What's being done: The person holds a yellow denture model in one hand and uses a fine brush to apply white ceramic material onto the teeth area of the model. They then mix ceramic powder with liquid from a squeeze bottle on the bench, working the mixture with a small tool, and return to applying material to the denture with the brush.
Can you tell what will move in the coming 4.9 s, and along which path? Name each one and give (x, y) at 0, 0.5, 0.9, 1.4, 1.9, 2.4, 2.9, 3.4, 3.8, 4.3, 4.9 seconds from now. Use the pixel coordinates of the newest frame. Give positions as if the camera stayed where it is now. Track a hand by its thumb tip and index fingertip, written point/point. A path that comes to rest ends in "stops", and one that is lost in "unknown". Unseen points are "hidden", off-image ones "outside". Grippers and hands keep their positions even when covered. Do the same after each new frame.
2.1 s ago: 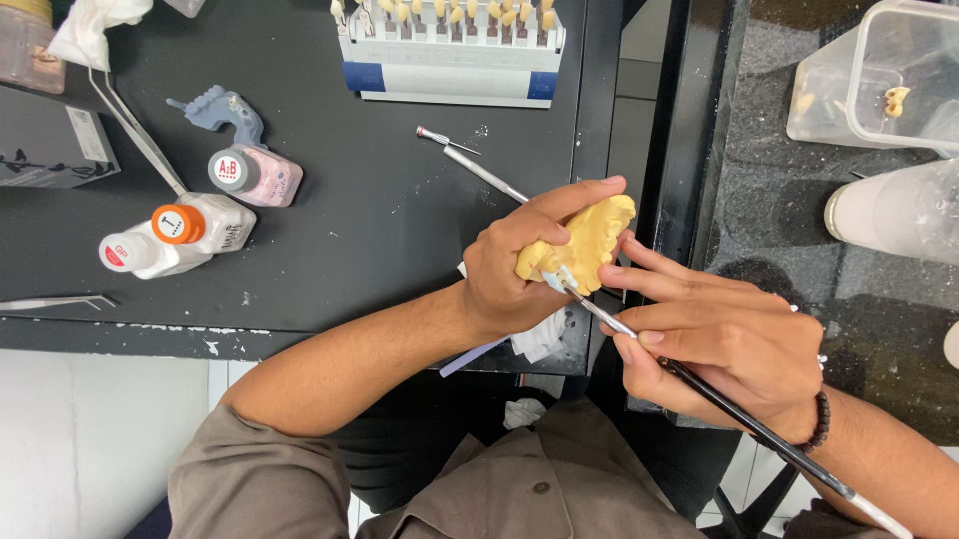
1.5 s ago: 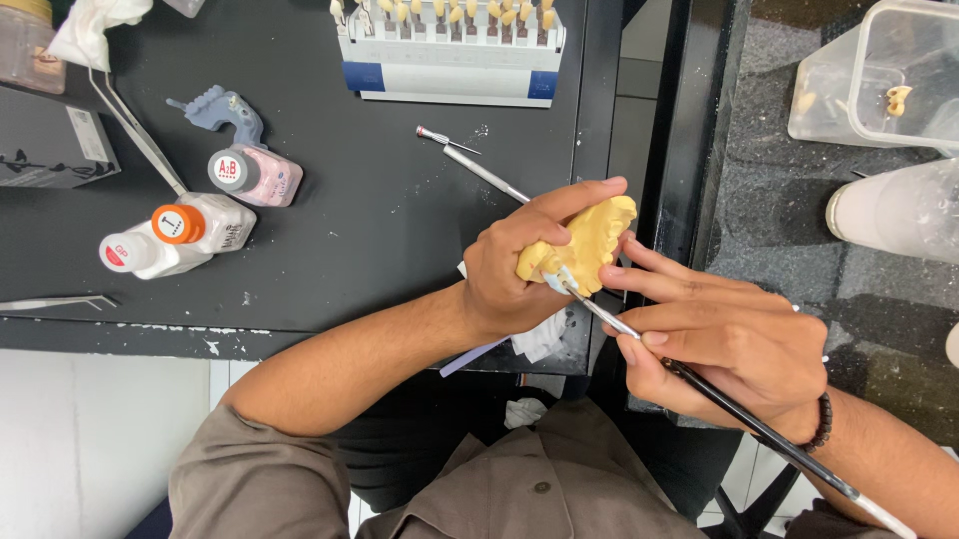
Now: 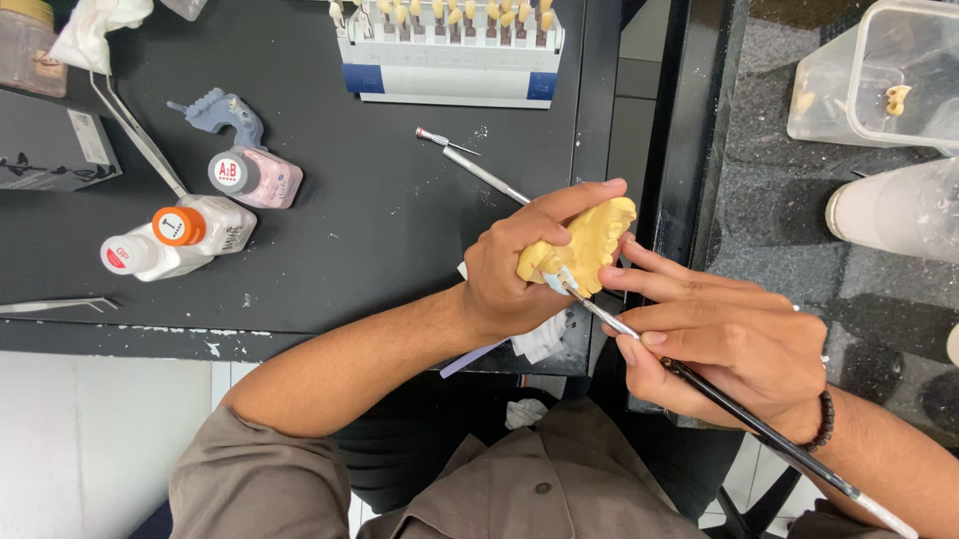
yellow denture model: (586, 246) (578, 244) (602, 256) (600, 276) (630, 274) (654, 282) (657, 311) (667, 294) (760, 268) (835, 290) (872, 303)
fine black-handled brush: (737, 412) (736, 412) (770, 430) (767, 457) (810, 456) (846, 467) (859, 514) (872, 492) outside outside outside
left hand: (619, 276)/(562, 233) (609, 270)/(552, 228) (631, 281)/(576, 243) (629, 291)/(577, 261) (658, 294)/(609, 261) (683, 305)/(635, 270) (685, 332)/(638, 301) (695, 326)/(649, 283) (788, 305)/(756, 258) (887, 311)/(835, 238) (916, 350)/(869, 249)
right hand: (619, 336)/(653, 333) (618, 327)/(653, 330) (637, 344)/(674, 348) (638, 360)/(669, 363) (674, 358)/(706, 361) (706, 368)/(744, 375) (714, 405)/(754, 415) (722, 388)/(762, 394) (837, 369)/(886, 371) outside outside

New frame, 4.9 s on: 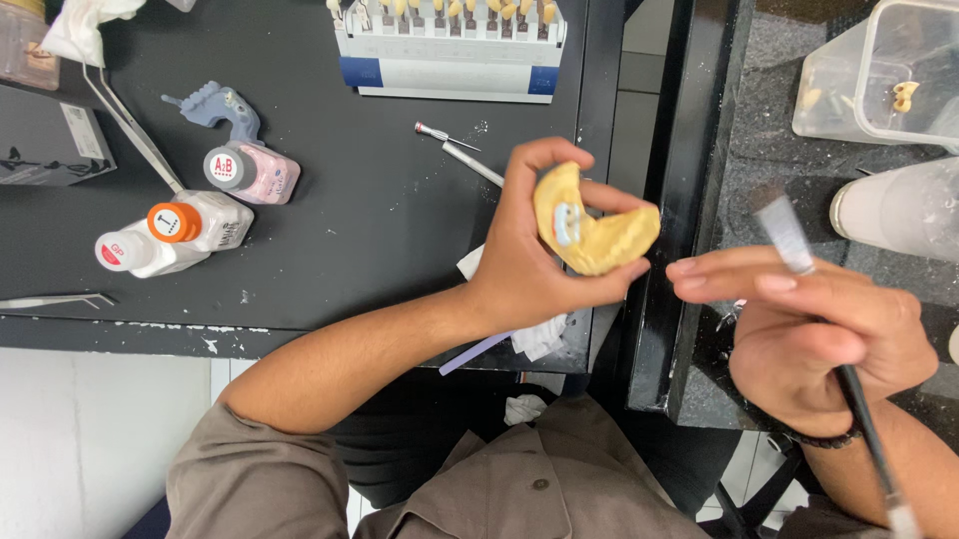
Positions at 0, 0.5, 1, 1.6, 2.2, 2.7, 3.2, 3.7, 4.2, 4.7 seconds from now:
yellow denture model: (590, 231) (672, 218) (722, 50) outside hidden hidden outside outside outside outside
fine black-handled brush: (845, 367) (939, 287) hidden hidden hidden hidden hidden hidden hidden hidden
left hand: (632, 274)/(580, 179) (729, 270)/(687, 139) (802, 209)/outside (775, 183)/outside unknown
right hand: (733, 290)/(757, 275) (729, 250)/(810, 221) unknown

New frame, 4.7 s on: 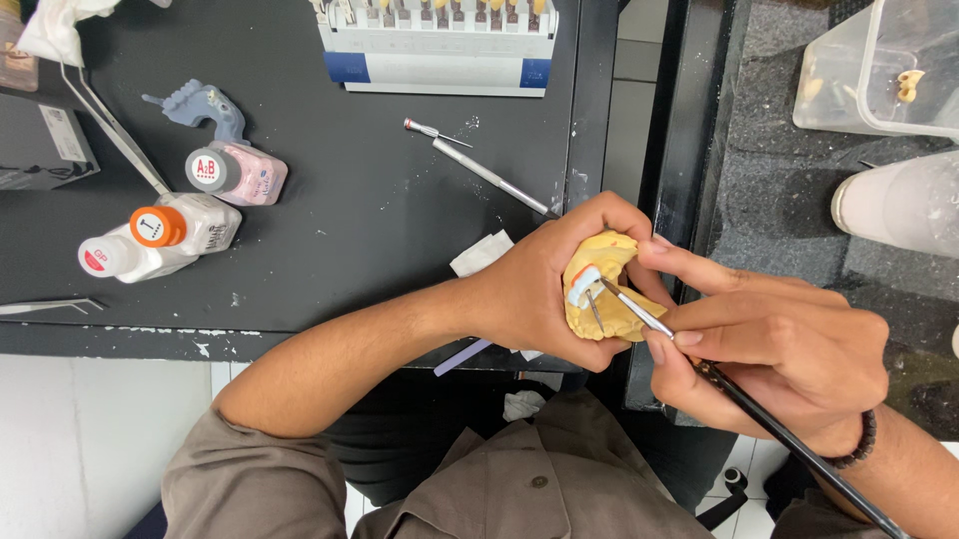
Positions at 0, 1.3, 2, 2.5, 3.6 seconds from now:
yellow denture model: (601, 289) (603, 276) (599, 238) (616, 250) (627, 241)
fine black-handled brush: (755, 410) (804, 406) (811, 343) (874, 294) (848, 366)
left hand: (622, 352)/(639, 263) (616, 325)/(631, 234) (616, 284)/(605, 174) (597, 297)/(670, 188) (618, 302)/(673, 174)
right hand: (655, 322)/(691, 324) (691, 313)/(731, 324) (701, 273)/(745, 260) (773, 229)/(810, 222) (717, 258)/(754, 257)

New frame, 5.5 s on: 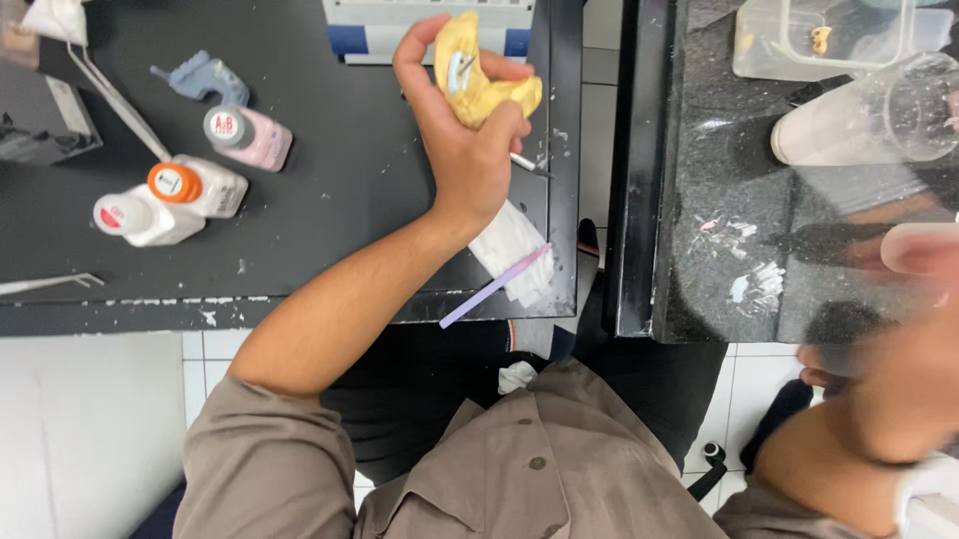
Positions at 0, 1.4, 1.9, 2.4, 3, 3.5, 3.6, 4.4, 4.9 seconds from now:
yellow denture model: (474, 78) (576, 155) (575, 161) (574, 144) (581, 159) stops
fine black-handled brush: hidden (724, 244) (709, 266) (728, 244) (720, 260) (718, 261) (715, 263) stops
left hand: (503, 103)/(446, 22) (590, 201)/(596, 99) (591, 206)/(592, 107) (592, 199)/(586, 79) (616, 215)/(586, 103) (615, 216)/(587, 103) stops
right hand: (841, 252)/(876, 233) (631, 191)/(664, 187) (614, 199)/(651, 199) (628, 206)/(647, 186) (614, 199)/(646, 196) (611, 192)/(645, 196) (610, 194)/(644, 198) (607, 197)/(639, 202) (606, 201)/(642, 201)

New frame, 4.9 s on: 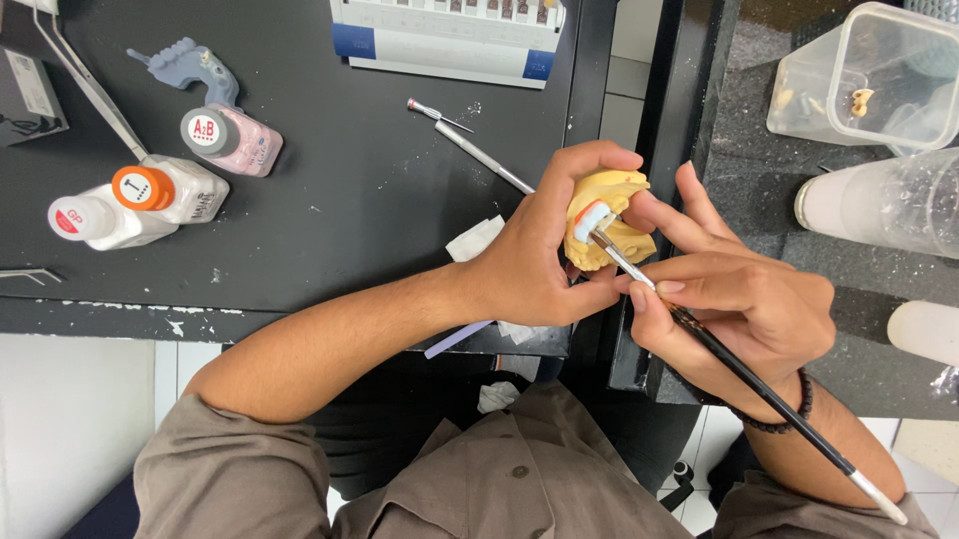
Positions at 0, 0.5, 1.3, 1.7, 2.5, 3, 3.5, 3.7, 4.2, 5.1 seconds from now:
yellow denture model: (604, 220) (605, 223) (603, 227) (603, 227) (591, 232) (592, 248) stops
fine black-handled brush: (748, 374) (751, 379) (743, 386) (742, 387) (795, 413) (765, 363) (743, 382) (743, 382) (745, 381) (772, 366)
left hand: (632, 284)/(621, 167) (630, 284)/(619, 167) (629, 293)/(617, 174) (627, 291)/(619, 172) (601, 293)/(626, 172) (614, 326)/(641, 198) (612, 327)/(633, 198) (615, 326)/(640, 194) (616, 326)/(641, 194) (615, 313)/(631, 188)
right hand: (635, 275)/(674, 283) (635, 275)/(673, 287) (630, 280)/(670, 289) (633, 281)/(671, 290) (740, 326)/(768, 324) (680, 270)/(712, 274) (644, 275)/(680, 282) (646, 276)/(680, 282) (649, 272)/(682, 282) (709, 259)/(751, 269)

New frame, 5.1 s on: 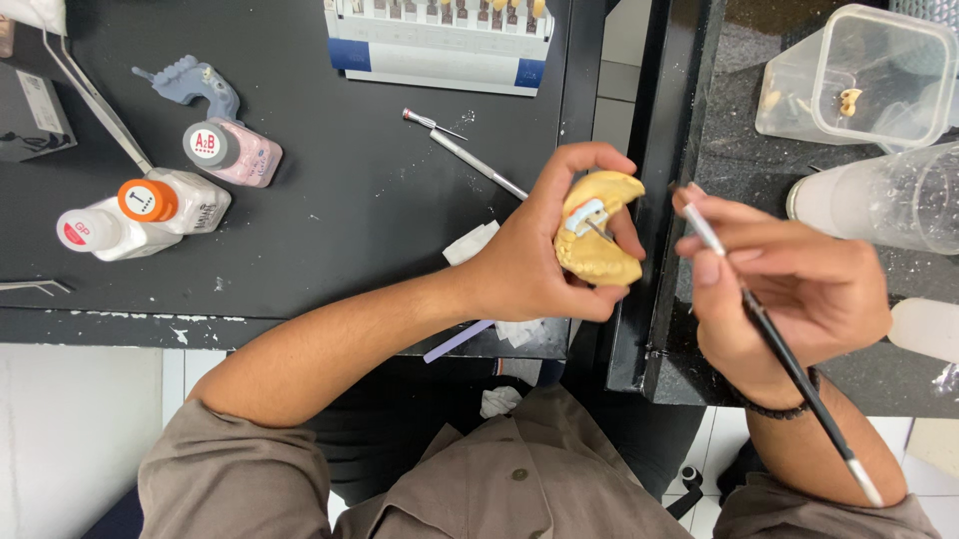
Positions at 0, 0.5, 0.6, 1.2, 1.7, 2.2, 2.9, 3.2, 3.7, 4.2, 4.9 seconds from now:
yellow denture model: (592, 229) (554, 150) (546, 139) (523, 111) (529, 134) (519, 141) (378, 255) (383, 241) (389, 231) stops
fine black-handled brush: (779, 346) (779, 265) (822, 252) outside (842, 368) (817, 303) (817, 303) (817, 303) (817, 303) hidden hidden
left hand: (617, 297)/(628, 170) (594, 195)/(560, 86) (588, 181)/(550, 72) (574, 166)/(523, 61) (573, 178)/(543, 81) (580, 193)/(546, 92) (429, 298)/(375, 237) (430, 291)/(349, 197) (412, 466)/(360, 418) (447, 460)/(426, 404) (395, 486)/(342, 432)
right hand: (708, 236)/(751, 245) (780, 180)/(815, 194) (836, 181)/(871, 195) outside/(828, 486) (819, 386)/(842, 400) (802, 449)/(809, 462) (643, 410)/(654, 394) (643, 406)/(652, 389) (522, 416)/(518, 356) (466, 402)/(452, 352) (560, 381)/(570, 318)

